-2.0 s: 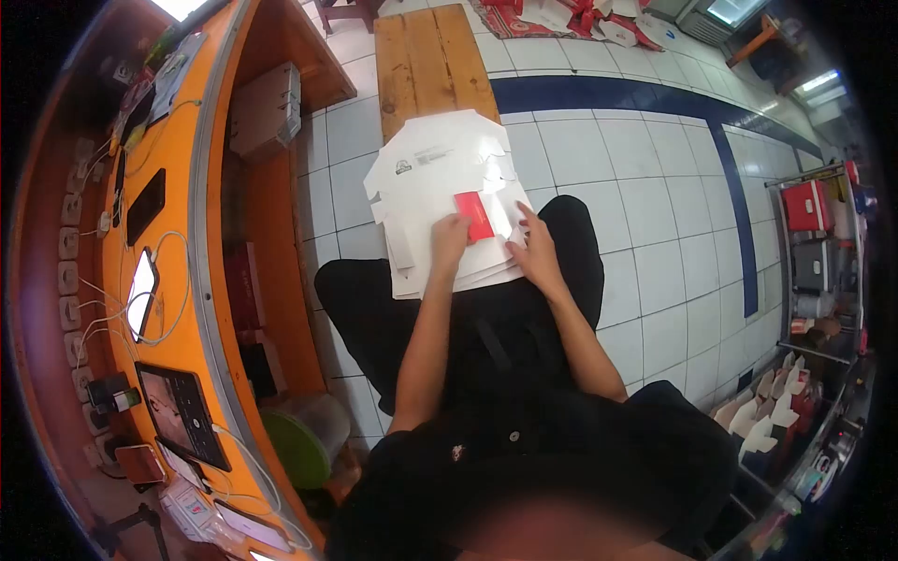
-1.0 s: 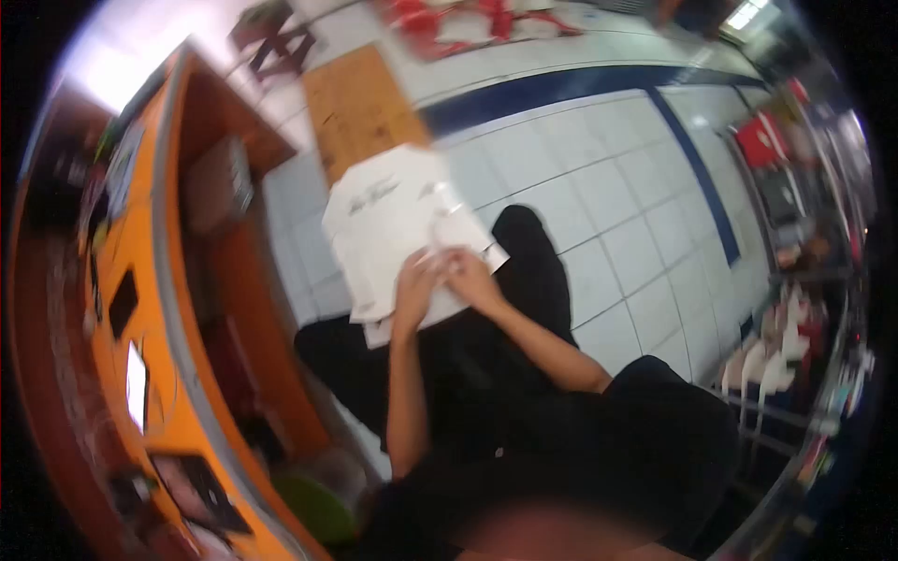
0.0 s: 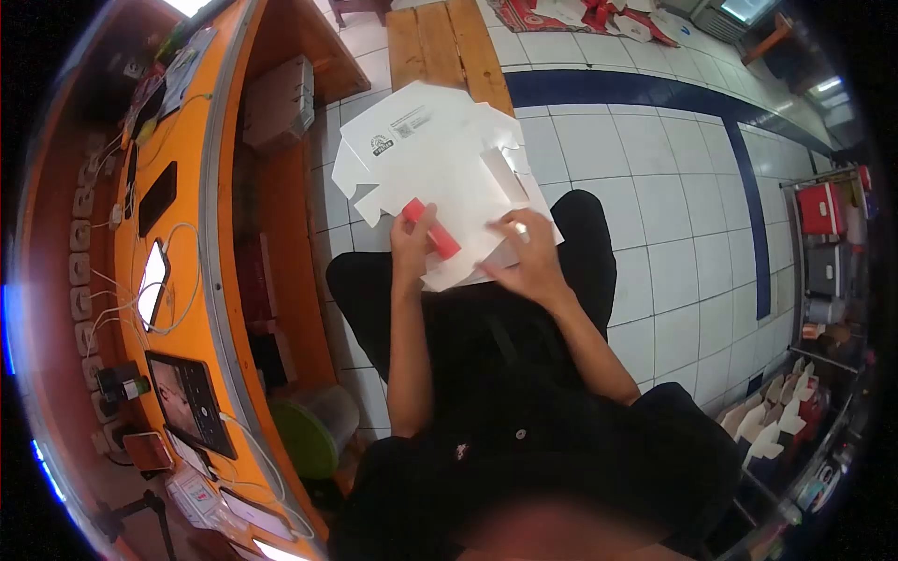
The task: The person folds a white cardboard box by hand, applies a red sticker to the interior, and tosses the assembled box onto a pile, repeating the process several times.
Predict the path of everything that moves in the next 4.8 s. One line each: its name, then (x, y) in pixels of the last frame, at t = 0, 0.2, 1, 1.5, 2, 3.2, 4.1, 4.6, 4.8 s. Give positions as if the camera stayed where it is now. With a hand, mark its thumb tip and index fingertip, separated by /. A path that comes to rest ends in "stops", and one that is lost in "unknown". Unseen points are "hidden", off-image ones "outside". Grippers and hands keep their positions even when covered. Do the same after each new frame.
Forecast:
white and red cardboard box: (432, 185) (431, 181) (445, 185) (453, 196) (463, 201) (459, 201) (456, 201) (456, 208) (453, 215)
left hand: (431, 207)/(425, 206) (432, 206)/(429, 206) (401, 211)/(413, 210) (413, 219)/(419, 221) (418, 225)/(418, 220) (423, 226)/(416, 225) (511, 222)/(501, 228) (497, 212)/(501, 225) (492, 209)/(498, 221)
right hand: (492, 253)/(493, 225) (464, 275)/(466, 261) (465, 245)/(471, 241) (442, 250)/(443, 246) (439, 242)/(430, 224) (485, 181)/(500, 163) (509, 190)/(512, 191) (502, 197)/(509, 200) (498, 205)/(506, 210)

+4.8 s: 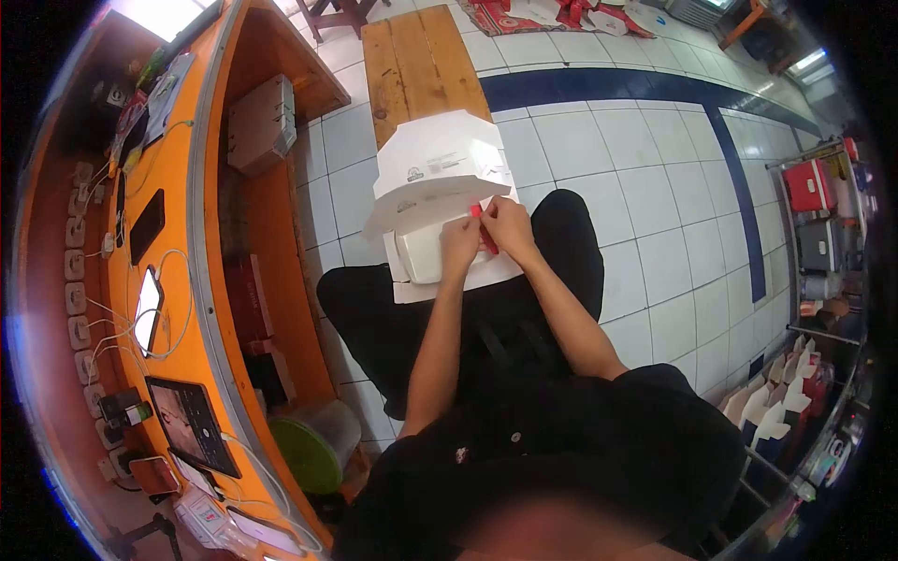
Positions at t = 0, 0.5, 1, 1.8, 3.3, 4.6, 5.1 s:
white and red cardboard box: (438, 224) (437, 223) (447, 234) hidden (599, 46) stops
white and red cardboard box: hidden hidden (458, 137) (458, 137) (411, 165) (438, 205) (433, 198)
left hand: (476, 216)/(483, 227) (417, 280)/(413, 275) (355, 282)/(328, 267) (406, 264)/(384, 255) (394, 251)/(380, 245) (469, 221)/(458, 216) (470, 211)/(477, 212)
right hand: (482, 212)/(490, 215) (485, 264)/(495, 253) (501, 274)/(516, 262) (495, 237)/(523, 204) (508, 203)/(507, 192) (500, 243)/(485, 216) (495, 238)/(493, 228)

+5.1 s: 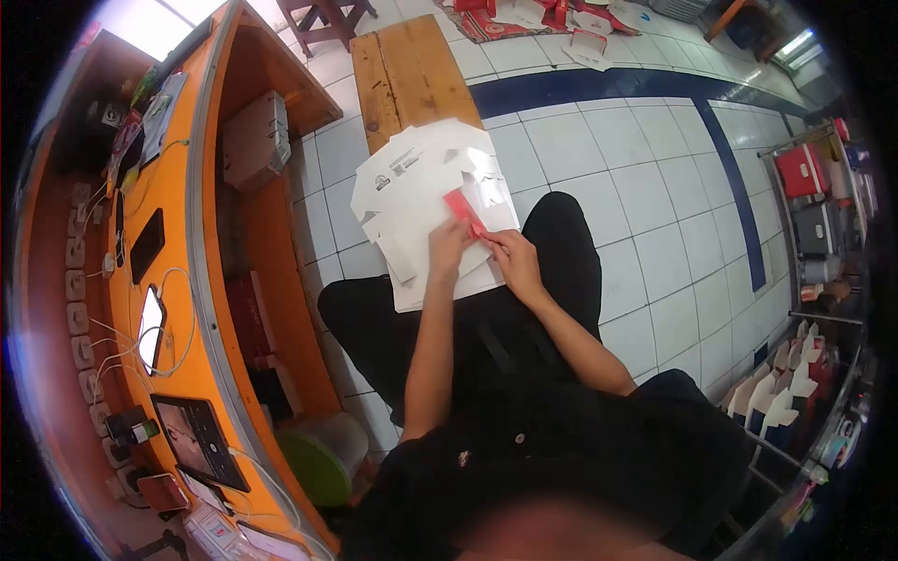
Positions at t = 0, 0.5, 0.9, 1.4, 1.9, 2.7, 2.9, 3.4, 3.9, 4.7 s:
white and red cardboard box: (428, 208) (430, 209) (415, 216) (400, 212) (400, 195) (432, 208) (438, 211) (441, 212) (439, 211) (426, 223)
left hand: (465, 218)/(473, 219) (469, 235)/(469, 224) (382, 247)/(396, 253) (395, 234)/(394, 235) (411, 233)/(410, 237) (391, 240)/(394, 242) (402, 246)/(403, 246) (410, 250)/(412, 259) (411, 247)/(406, 265) (463, 219)/(471, 223)
right hand: (491, 243)/(489, 234) (483, 234)/(486, 223) (491, 229)/(488, 220) (467, 258)/(464, 226) (446, 262)/(453, 261) (437, 270)/(441, 265) (432, 268)/(433, 261) (451, 218)/(454, 199) (473, 171)/(481, 171) (466, 210)/(477, 214)

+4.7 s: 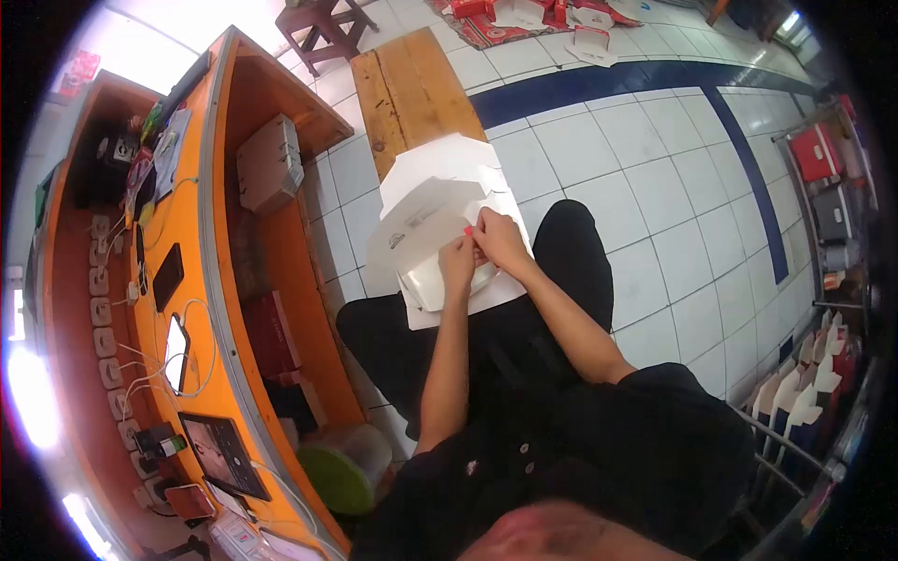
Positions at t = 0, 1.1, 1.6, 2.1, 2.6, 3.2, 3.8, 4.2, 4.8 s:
white and red cardboard box: (591, 46) (591, 46) (597, 45) (531, 91) hidden hidden hidden hidden hidden
white and red cardboard box: hidden hidden hidden hidden (452, 208) (452, 208) (449, 227) (448, 220) (444, 217)
left hand: (471, 235)/(480, 239) (450, 59)/(425, 47) unknown
right hand: (472, 227)/(483, 230) (567, 16)/(575, 17) (566, 38)/(568, 36) (549, 80)/(548, 81) outside (513, 198)/(526, 187) (503, 243)/(521, 220) (503, 223)/(517, 196) (504, 212)/(507, 198)

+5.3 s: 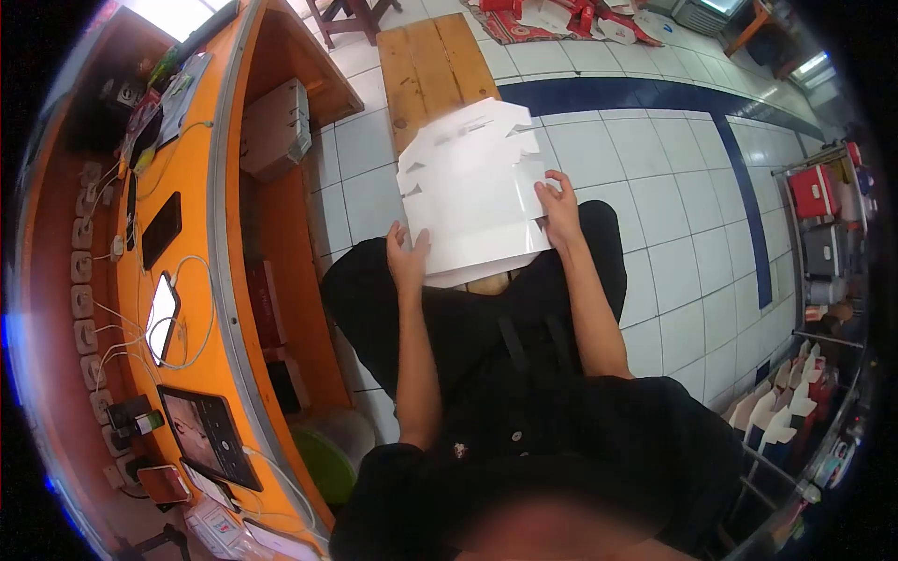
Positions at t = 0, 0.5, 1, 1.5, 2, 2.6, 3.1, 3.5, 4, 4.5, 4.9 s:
white and red cardboard box: (470, 191) (452, 151) (466, 202) (467, 203) (455, 197) (458, 196) (455, 191) (446, 185) (440, 179) (457, 176) (465, 191)
left hand: (423, 231)/(400, 223) (423, 222)/(404, 216) (433, 242)/(429, 221) (447, 226)/(439, 212) (479, 200)/(482, 203) (505, 220)/(505, 219) (399, 213)/(398, 218) (437, 204)/(436, 204) (441, 201)/(437, 202) (461, 212)/(458, 212) (409, 203)/(418, 205)
right hand: (537, 186)/(541, 176) (526, 157)/(530, 146) (505, 209)/(510, 189) (501, 236)/(504, 208) (527, 231)/(535, 220) (511, 219)/(514, 213) (525, 219)/(526, 210) (520, 217)/(525, 202) (475, 244)/(481, 240) (477, 237)/(483, 236) (464, 249)/(470, 244)

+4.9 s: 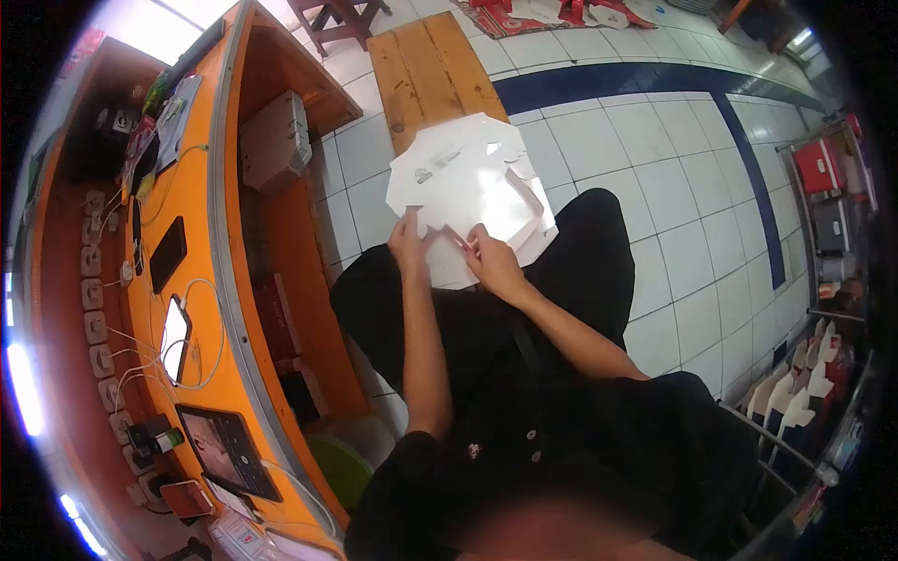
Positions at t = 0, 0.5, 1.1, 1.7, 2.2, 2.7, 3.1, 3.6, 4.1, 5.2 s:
white and red cardboard box: (466, 192) (480, 195) (472, 196) (458, 211) (449, 215) (454, 224) (468, 250) hidden hidden hidden
white and red cardboard box: hidden hidden hidden hidden hidden (491, 107) (491, 107) (491, 107) (491, 107) (462, 215)
left hand: (410, 209)/(420, 210) (447, 231)/(443, 232) (446, 234)/(438, 239) (500, 210)/(500, 217) (478, 212)/(481, 211) (438, 285)/(435, 273) (358, 290)/(339, 285) (409, 267)/(390, 254) (441, 260)/(416, 247) (436, 219)/(410, 213)
right hand: (469, 251)/(474, 246) (463, 245)/(463, 235) (516, 163)/(523, 162) (508, 201)/(512, 207) (501, 213)/(512, 191) (507, 259)/(513, 253) (544, 240)/(544, 223) (500, 71)/(514, 38) (523, 221)/(547, 196) (542, 196)/(540, 183)

